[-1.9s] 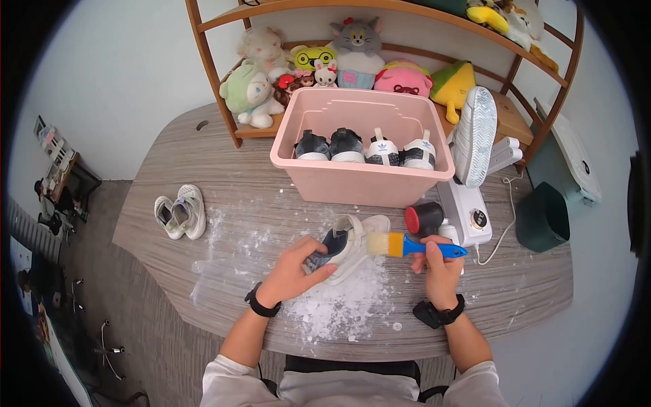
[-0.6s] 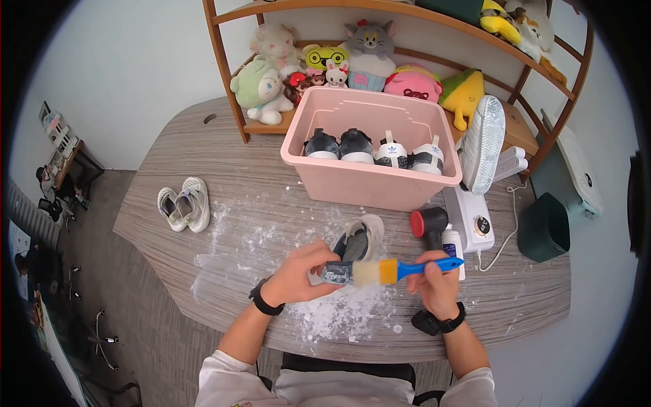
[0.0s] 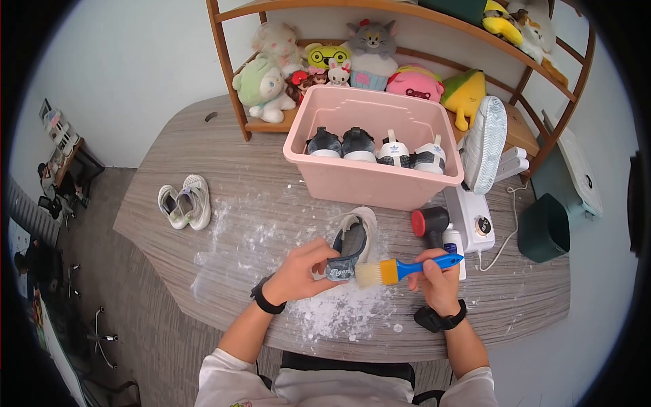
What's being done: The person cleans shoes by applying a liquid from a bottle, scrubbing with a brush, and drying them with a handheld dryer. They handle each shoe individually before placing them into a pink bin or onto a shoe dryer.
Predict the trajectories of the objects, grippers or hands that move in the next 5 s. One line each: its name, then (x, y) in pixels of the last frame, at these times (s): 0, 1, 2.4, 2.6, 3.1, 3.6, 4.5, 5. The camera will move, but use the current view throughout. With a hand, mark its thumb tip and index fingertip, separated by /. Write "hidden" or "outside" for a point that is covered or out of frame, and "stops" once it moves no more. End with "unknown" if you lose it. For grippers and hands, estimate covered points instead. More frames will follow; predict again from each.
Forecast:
white sneaker with blue heel: (352, 242) (351, 242) (357, 254) (357, 254) (357, 257) (361, 259) (357, 250) (361, 251)
blue-handled brush: (406, 269) (418, 247) (435, 245) (437, 246) (432, 249) (417, 256) (418, 261) (414, 271)
left hand: (341, 282)/(339, 260) (336, 268)/(337, 248) (337, 280)/(346, 236) (336, 281)/(345, 236) (337, 283)/(348, 241) (341, 284)/(351, 241) (342, 277)/(339, 232) (345, 285)/(355, 250)
right hand: (429, 259)/(420, 257) (436, 242)/(428, 241) (452, 235)/(444, 239) (455, 240)/(446, 241) (448, 241)/(440, 243) (433, 249)/(426, 249) (438, 252)/(430, 252) (435, 264)/(427, 261)

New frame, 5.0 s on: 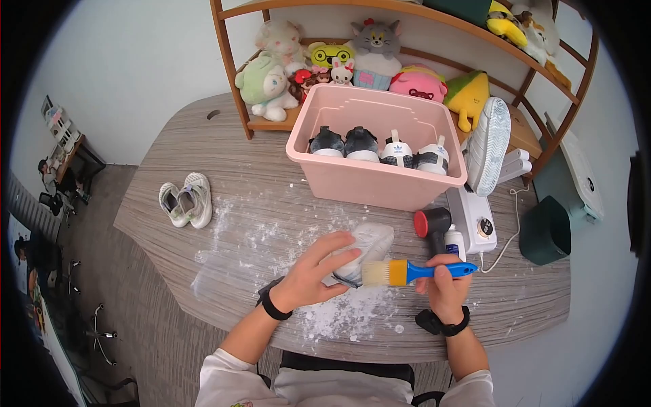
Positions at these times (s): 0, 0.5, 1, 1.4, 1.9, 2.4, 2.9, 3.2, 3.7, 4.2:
white sneaker with blue heel: (363, 251) (356, 247) (358, 247) (355, 248) (346, 242) (338, 236) (345, 236) (343, 237) (342, 237) (347, 244)
blue-handled brush: (416, 272) (408, 279) (388, 299) (415, 280) (410, 258) (396, 262) stops
left hand: (347, 286)/(357, 251) (347, 284)/(361, 254) (354, 286)/(367, 260) (350, 286)/(360, 254) (332, 252)/(314, 220) (313, 233)/(299, 229) (331, 261)/(314, 228) (326, 273)/(322, 245) (319, 268)/(313, 251) (333, 259)/(320, 247)
right hand: (438, 265)/(430, 262) (430, 277)/(424, 273) (410, 303)/(410, 297) (431, 282)/(428, 280) (407, 271)/(406, 259) (401, 282)/(390, 265) (422, 257)/(428, 243) (425, 257)/(443, 234) (429, 253)/(442, 231) (419, 252)/(431, 235)

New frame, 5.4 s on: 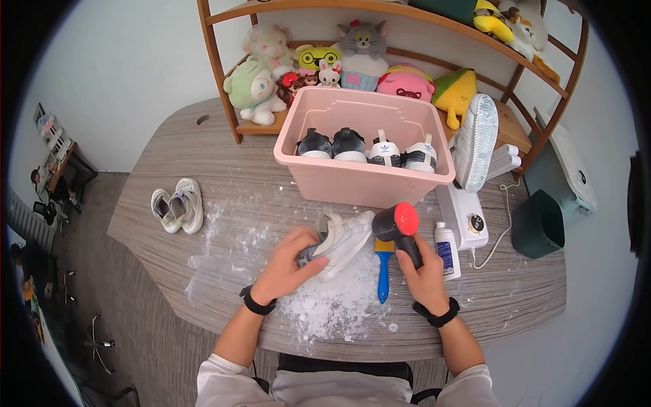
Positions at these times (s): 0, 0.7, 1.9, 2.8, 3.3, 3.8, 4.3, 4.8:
white sneaker with blue heel: (337, 243) (336, 243) (331, 240) (333, 240) (320, 242) (311, 236) (313, 231) (303, 242)
black and red handheld dryer: (399, 228) (392, 232) (373, 257) (379, 253) (387, 250) (375, 263) stops
left hand: (326, 261)/(317, 250) (338, 271)/(323, 258) (335, 266)/(319, 254) (327, 273)/(324, 248) (327, 274)/(317, 251) (323, 266)/(316, 247) (318, 260)/(317, 238) (324, 265)/(320, 246)
right hand: (399, 254)/(409, 235) (393, 259)/(404, 239) (385, 282)/(387, 256) (386, 281)/(392, 255) (392, 279)/(399, 253) (383, 287)/(389, 260) stops

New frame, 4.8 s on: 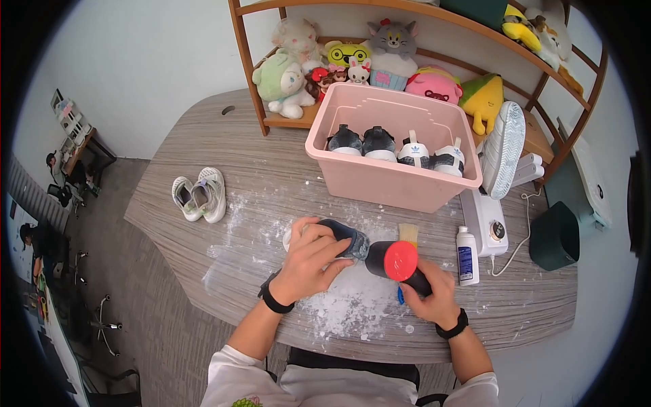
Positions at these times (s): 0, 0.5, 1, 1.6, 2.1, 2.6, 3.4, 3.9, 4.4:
white sneaker with blue heel: (330, 238) (327, 238) (334, 223) (360, 248) (356, 248) (350, 254) stops
black and red handheld dryer: (397, 265) (389, 259) (398, 251) (417, 236) (413, 238) (401, 244) (370, 285) (344, 312) (334, 320)
left hand: (349, 262)/(347, 242) (330, 262)/(349, 236) (337, 255)/(326, 204) (353, 276)/(348, 214) (353, 269)/(348, 222) (355, 265)/(343, 229) (351, 254)/(341, 231) stops
right hand: (404, 286)/(413, 262) (398, 283)/(405, 260) (403, 276)/(412, 255) (419, 260)/(430, 244) (413, 264)/(424, 245) (404, 272)/(416, 250) (384, 305)/(390, 280) (365, 323)/(365, 298) (364, 328)/(356, 306)

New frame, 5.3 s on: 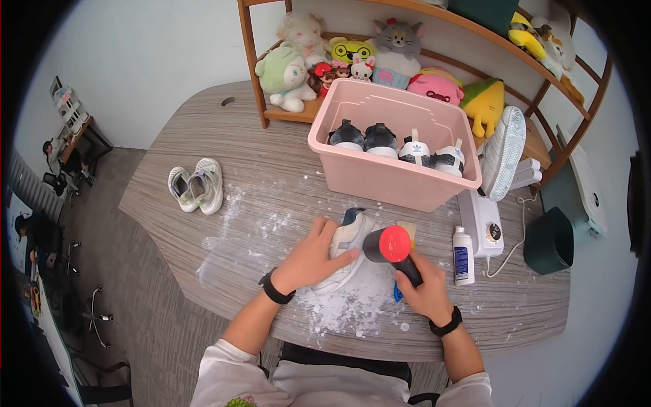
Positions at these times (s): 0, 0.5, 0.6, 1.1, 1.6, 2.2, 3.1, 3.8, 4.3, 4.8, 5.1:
white sneaker with blue heel: (345, 249) (350, 249) (353, 248) (364, 236) (361, 240) (363, 242) (383, 274) (492, 229) (568, 169) (552, 157) (546, 153)
black and red handheld dryer: (392, 249) (406, 237) (412, 234) (425, 229) (425, 230) (421, 233) stops
left hand: (354, 254)/(341, 229) (353, 264)/(346, 232) (353, 266)/(348, 233) (350, 266)/(349, 237) (349, 266)/(352, 249) (350, 267)/(353, 250) (361, 288)/(366, 289) (354, 260)/(356, 252) stops
right hand: (397, 274)/(405, 251) (407, 264)/(418, 243) (411, 263)/(422, 241) (427, 252)/(441, 232) (429, 254)/(442, 231) (418, 259)/(437, 235) (412, 265)/(394, 255) (483, 262)/(517, 220) (557, 187)/(582, 177) (546, 176)/(569, 158) (545, 169)/(563, 150)

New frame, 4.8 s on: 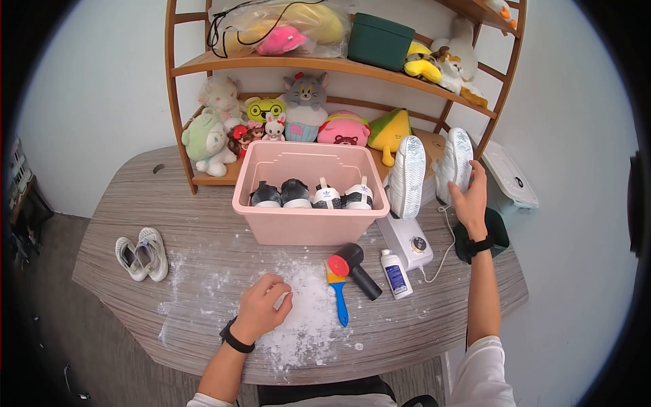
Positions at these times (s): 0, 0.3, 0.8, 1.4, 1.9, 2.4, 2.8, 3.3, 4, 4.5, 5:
white sneaker with blue heel: (455, 166) (448, 165) (446, 180) stops
white and pale green strap shoe: (152, 254) (152, 254) (152, 254) (152, 254) (152, 254) (152, 254) (152, 254) (151, 248) (168, 246) (217, 222) (324, 272)
left hand: (289, 296)/(288, 292) (291, 296)/(289, 293) (290, 297)/(289, 293) (290, 296)/(288, 293) (286, 295)/(283, 292) (276, 287)/(268, 288) (235, 267)/(230, 268) (171, 259)/(148, 246) (171, 265)/(157, 252) (218, 267)/(215, 270) (298, 301)/(302, 301)
right hand: (452, 184)/(473, 161) (450, 178)/(466, 156) (437, 200)/(460, 185) (433, 203)/(455, 189) (437, 217)/(449, 201) (377, 262)/(382, 253) (352, 278)/(356, 260) stops

